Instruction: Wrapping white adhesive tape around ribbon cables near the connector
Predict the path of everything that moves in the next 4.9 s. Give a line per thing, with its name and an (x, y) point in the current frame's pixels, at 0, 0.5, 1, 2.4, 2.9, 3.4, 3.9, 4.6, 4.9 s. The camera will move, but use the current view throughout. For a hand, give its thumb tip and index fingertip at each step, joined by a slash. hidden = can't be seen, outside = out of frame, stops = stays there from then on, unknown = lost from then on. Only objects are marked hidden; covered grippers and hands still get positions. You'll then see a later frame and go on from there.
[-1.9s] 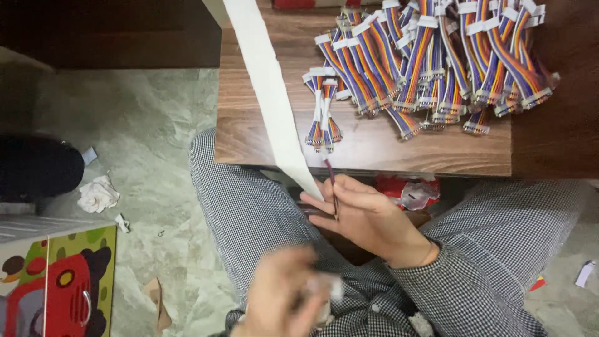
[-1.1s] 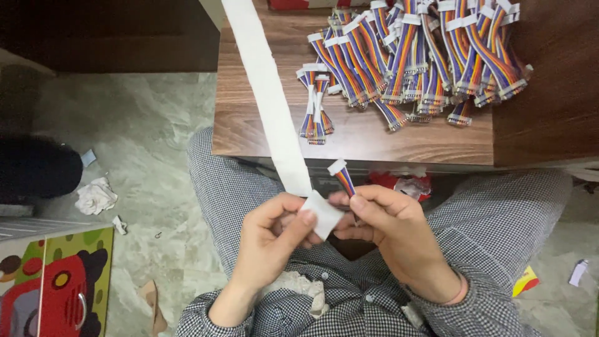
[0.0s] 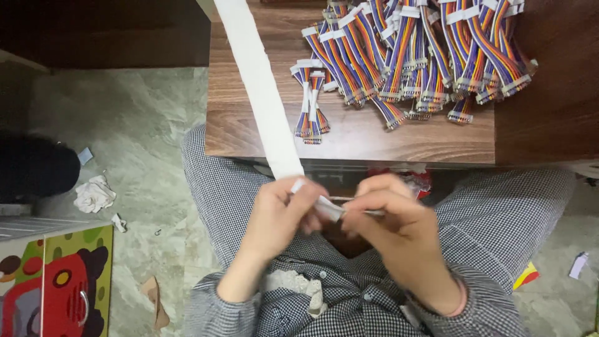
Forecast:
rainbow ribbon cable: (332, 209) (350, 232) (342, 245) (334, 217) (357, 213) (307, 108) (306, 118) stops
rainbow ribbon cable: (490, 51) (490, 51) (490, 51) (490, 51) (490, 51) (490, 44) (469, 63) (376, 180) (350, 203)
piece of white tape: (328, 209) (343, 227) (347, 242) (338, 223) (359, 214) hidden hidden hidden hidden
left hand: (314, 189)/(324, 200) (343, 246)/(327, 244) (341, 279)/(336, 255) (345, 215)/(333, 224) (357, 231)/(376, 197) (313, 99)/(296, 127) (295, 119)/(291, 127) (352, 167)/(359, 132) (347, 175)/(355, 154)
right hand: (349, 223)/(347, 212) (359, 244)/(358, 215) (365, 248)/(356, 232) (349, 241)/(331, 227) (368, 232)/(352, 245) (491, 67)/(499, 35) (494, 58)/(499, 59) (390, 174)/(381, 164) (359, 207)/(343, 207)

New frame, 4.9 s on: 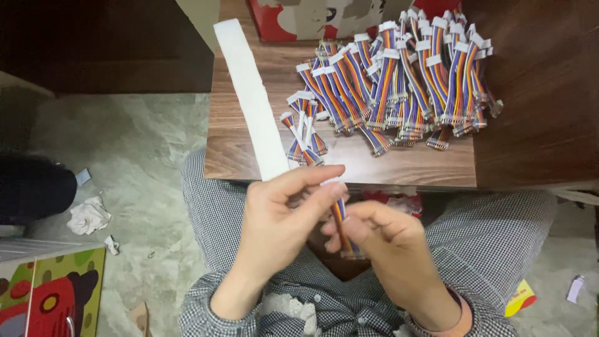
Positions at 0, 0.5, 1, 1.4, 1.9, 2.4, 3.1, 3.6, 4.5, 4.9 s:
rainbow ribbon cable: (341, 220) (313, 245) (293, 199) (297, 195) (296, 193) (302, 187) (327, 220) (329, 219) (316, 236) (327, 248)
piece of white tape: hidden hidden hidden hidden hidden (294, 216) (305, 238) (327, 236) (319, 240) (330, 232)
left hand: (335, 194)/(343, 174) (320, 250)/(322, 250) (275, 200)/(275, 195) (282, 201)/(281, 207) (275, 198)/(275, 199) (299, 231)/(300, 223) (314, 238)/(283, 187) (335, 236)/(328, 237) (321, 212)/(317, 225) (318, 270)/(338, 248)
right hand: (349, 224)/(334, 224) (319, 256)/(313, 269) (298, 204)/(290, 209) (299, 198)/(291, 201) (298, 194)/(290, 200) (311, 194)/(302, 198) (337, 227)/(316, 232) (343, 232)/(335, 218) (326, 251)/(322, 243) (350, 258)/(344, 251)

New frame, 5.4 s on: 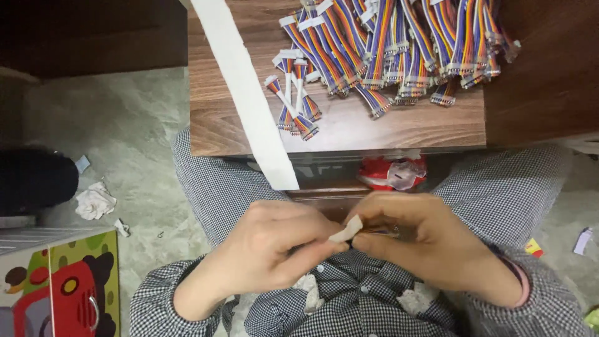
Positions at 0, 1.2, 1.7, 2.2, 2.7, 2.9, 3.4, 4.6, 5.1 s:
rainbow ribbon cable: (356, 234) (340, 232) (344, 226) (327, 272) (321, 260) (325, 267) (292, 113) (290, 100) (290, 100)
rainbow ribbon cable: (463, 28) (463, 28) (463, 28) (463, 28) (463, 28) (463, 28) (463, 28) outside (338, 163)
piece of white tape: (346, 230) (340, 231) (349, 230) (326, 274) (321, 260) (325, 267) hidden hidden hidden
left hand: (335, 249)/(334, 246) (339, 228)/(327, 233) (353, 228)/(341, 225) (345, 210)/(358, 211) (315, 208)/(332, 211) (320, 219)/(333, 219) (288, 124)/(285, 117) (324, 149)/(326, 138) (318, 146)/(331, 141)
right hand: (360, 245)/(348, 235) (349, 236)/(343, 223) (359, 228)/(349, 237) (343, 225)/(325, 235) (332, 246)/(315, 243) (327, 246)/(318, 248) (468, 90)/(480, 52) outside (347, 167)/(336, 165)

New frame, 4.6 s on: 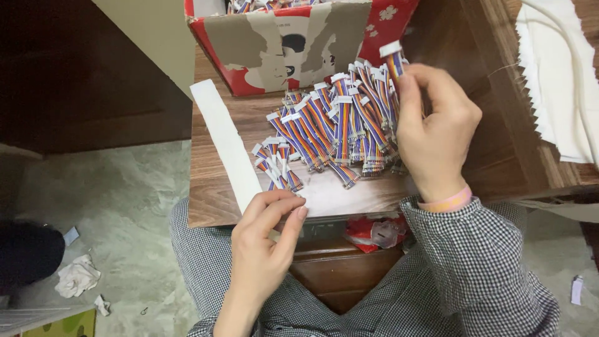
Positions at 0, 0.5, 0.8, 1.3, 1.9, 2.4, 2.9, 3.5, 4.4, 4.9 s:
rainbow ribbon cable: (400, 80) (313, 225) (308, 255) (283, 235) (269, 228) (272, 223) (275, 220) (294, 228) (309, 240) (301, 239)
piece of white tape: hidden hidden hidden hidden hidden hidden hidden (303, 290) (286, 263) (301, 264)
left hand: (301, 214)/(303, 203) (296, 212)/(307, 207) (313, 266)/(322, 248) (255, 251)/(250, 238) (256, 234)/(253, 236) (256, 235)/(255, 229) (263, 269)/(249, 252) (298, 328)/(293, 334) (291, 273)/(255, 223) (305, 267)/(303, 263)
right hand: (406, 82)/(405, 73) (321, 228)/(313, 226) (318, 258)/(301, 260) (293, 244)/(284, 254) (271, 230)/(266, 237) (275, 224)/(269, 231) (285, 226)/(276, 227) (302, 230)/(292, 231) (320, 245)/(309, 251) (311, 253)/(302, 240)

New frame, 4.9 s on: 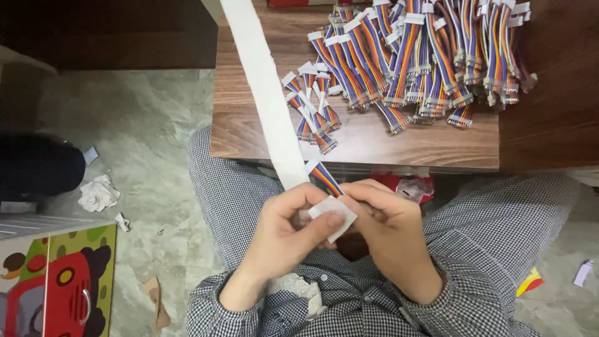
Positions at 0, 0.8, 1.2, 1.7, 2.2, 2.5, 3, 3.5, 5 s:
rainbow ribbon cable: (335, 190) (318, 209) (329, 217) (352, 238) (353, 240) (339, 240) (335, 240) (344, 229) hidden
piece of white tape: (333, 217) (321, 214) (332, 202) (340, 229) (352, 239) (342, 240) (335, 239) (346, 228) hidden
left hand: (337, 221)/(335, 216) (323, 182)/(321, 191) (308, 243)/(341, 214) (335, 247)/(318, 245) (340, 253)/(334, 250) (335, 247)/(334, 244) (335, 247)/(339, 236) (352, 257)/(360, 205) (346, 157)/(329, 92)
right hand: (344, 207)/(335, 192) (329, 229)/(326, 218) (355, 228)/(345, 222) (359, 251)/(367, 248) (369, 249)/(358, 233) (361, 256)/(355, 241) (358, 243)/(350, 232) (357, 235)/(345, 237) (390, 147)/(375, 130)

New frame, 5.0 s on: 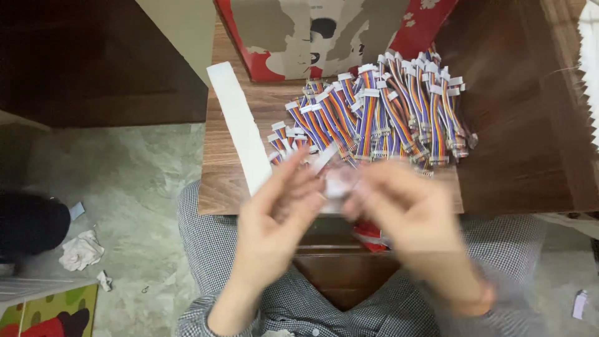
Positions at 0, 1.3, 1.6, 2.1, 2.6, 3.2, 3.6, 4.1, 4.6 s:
rainbow ribbon cable: (351, 187) (290, 207) (290, 206) (289, 205) (289, 204) (292, 203) (307, 228) (331, 234) (314, 245)
piece of white tape: hidden hidden hidden hidden hidden (287, 244) (298, 269) (305, 251) (311, 254)
left hand: (321, 205)/(304, 148) (265, 216)/(268, 216) (263, 219)/(262, 217) (269, 215)/(268, 217) (270, 214)/(270, 217) (290, 272)/(292, 265) (293, 270)/(280, 258) (303, 261)/(301, 239) (316, 252)/(310, 261)
right hand: (360, 194)/(346, 179) (293, 210)/(288, 218) (292, 204)/(287, 212) (293, 206)/(287, 213) (290, 203)/(284, 210) (299, 208)/(291, 212) (310, 230)/(302, 235) (339, 243)/(328, 251) (326, 262)/(312, 248)

